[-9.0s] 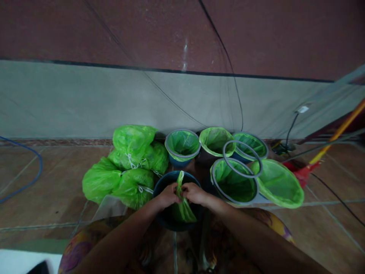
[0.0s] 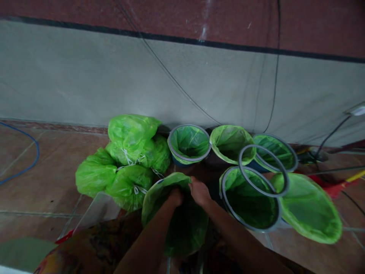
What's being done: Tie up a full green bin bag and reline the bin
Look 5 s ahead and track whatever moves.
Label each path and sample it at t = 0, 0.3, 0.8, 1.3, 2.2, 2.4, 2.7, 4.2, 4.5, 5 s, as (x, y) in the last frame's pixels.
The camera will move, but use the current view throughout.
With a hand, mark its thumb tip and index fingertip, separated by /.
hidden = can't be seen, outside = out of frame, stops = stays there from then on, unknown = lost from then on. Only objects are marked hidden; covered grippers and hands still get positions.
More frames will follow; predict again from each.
empty green bin bag: (177, 215) (177, 216) (180, 217) (176, 219) (174, 212) (175, 212) (175, 213) (171, 209) stops
grey plastic bin ring: (263, 170) (263, 170) (263, 170) (263, 170) (263, 170) (263, 170) (263, 170) (263, 170) (263, 170) (224, 190)
left hand: (185, 199)/(184, 198) (175, 186)/(176, 185) (160, 186)/(162, 182) (162, 188)/(164, 179) (161, 188)/(154, 175) (158, 173)/(156, 173) (164, 174)/(163, 177) (158, 180)/(158, 175) (161, 187)/(158, 166) (150, 172)/(145, 163)
right hand: (190, 186)/(190, 182) (192, 171)/(189, 170) (183, 182)/(182, 179) unknown

